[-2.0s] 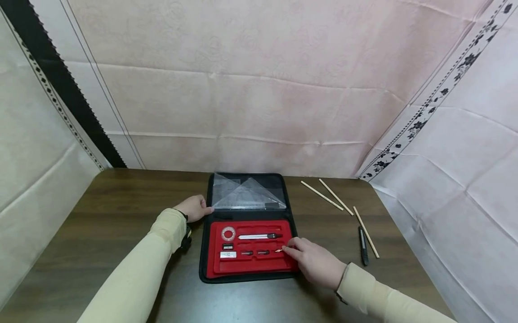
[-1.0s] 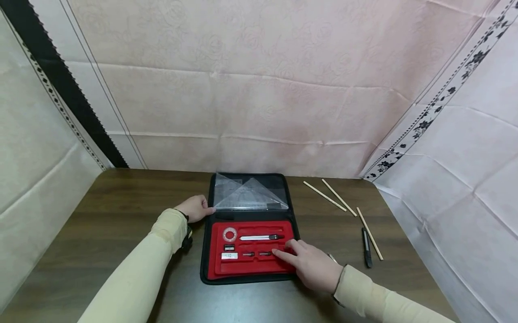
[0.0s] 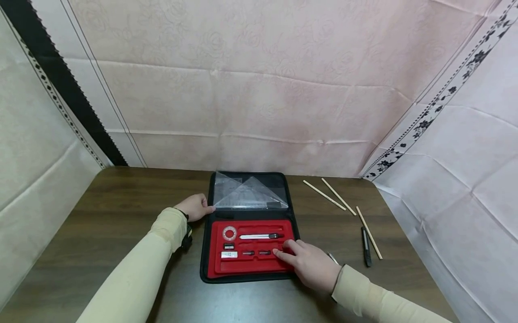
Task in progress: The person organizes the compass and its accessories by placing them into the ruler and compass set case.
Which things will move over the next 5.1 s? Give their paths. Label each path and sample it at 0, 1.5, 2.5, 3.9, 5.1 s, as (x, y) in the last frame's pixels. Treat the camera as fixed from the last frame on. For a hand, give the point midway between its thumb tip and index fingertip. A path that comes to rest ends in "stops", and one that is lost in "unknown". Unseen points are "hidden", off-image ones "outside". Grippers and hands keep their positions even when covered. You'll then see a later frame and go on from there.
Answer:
black utility knife: (366, 247) hidden (353, 234) (255, 228) (259, 229)
right hand: (279, 262) (362, 237) (356, 238) (251, 234) (264, 241)

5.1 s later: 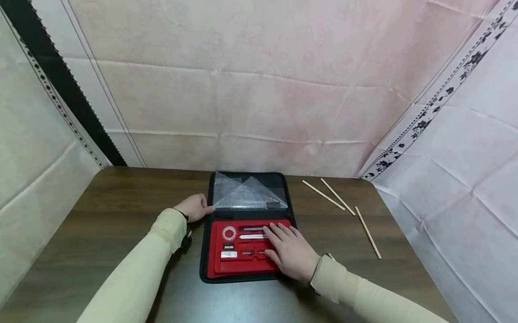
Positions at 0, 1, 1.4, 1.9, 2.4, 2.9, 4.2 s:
silver drawing compass: (329, 256) (329, 256) (329, 256) (346, 274) (341, 266) (314, 238) (263, 244)
right hand: (263, 241) (285, 237) (320, 252) (333, 268) (331, 258) (300, 229) (266, 242)

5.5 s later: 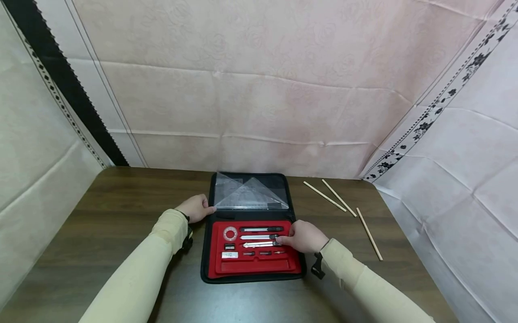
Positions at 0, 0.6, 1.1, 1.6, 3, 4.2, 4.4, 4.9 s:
wooden pencil: (325, 196) (325, 196) (325, 196) (325, 196) (325, 199) (278, 231) (265, 257) (255, 267)
right hand: (284, 244) (282, 244) (280, 245) (279, 243) (325, 203) (281, 234) (270, 256) (261, 266)

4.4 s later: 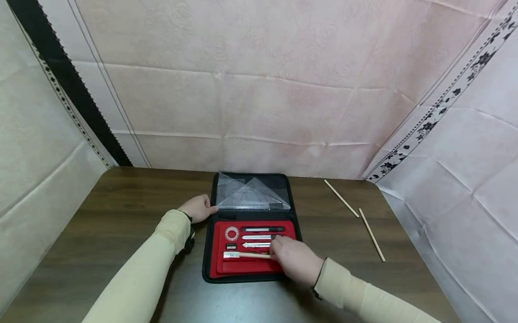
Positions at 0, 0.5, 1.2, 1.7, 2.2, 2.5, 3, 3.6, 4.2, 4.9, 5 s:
wooden pencil: (265, 257) (256, 267) stops
wooden pencil: (342, 198) (342, 198) (342, 198) (342, 198) (342, 198) (342, 198) (342, 198) (341, 200) (338, 202) (335, 208) (330, 207)
right hand: (271, 256) (262, 266) (260, 272) (262, 272) (261, 273) (265, 261) (324, 200) (340, 202) (340, 205) (340, 212) (333, 210)

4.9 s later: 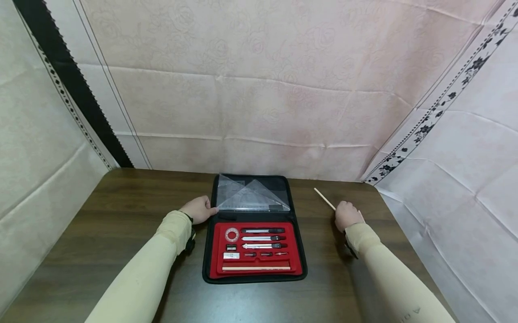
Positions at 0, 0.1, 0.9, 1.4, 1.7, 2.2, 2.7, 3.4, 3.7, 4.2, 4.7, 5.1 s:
wooden pencil: (334, 208) (329, 208) (260, 259) (256, 265) stops
right hand: (339, 213) (333, 212) (267, 261) (263, 267) (261, 269) (259, 274) (257, 274) (299, 223) (336, 218) (362, 225) stops

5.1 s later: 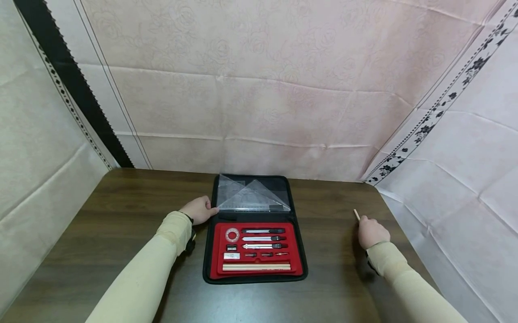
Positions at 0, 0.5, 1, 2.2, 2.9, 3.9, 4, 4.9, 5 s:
wooden pencil: (365, 230) (313, 222) (258, 261) (256, 262) stops
right hand: (362, 227) (310, 224) (255, 264) (256, 275) (262, 275) (292, 204) (292, 204) (293, 212) (292, 210)

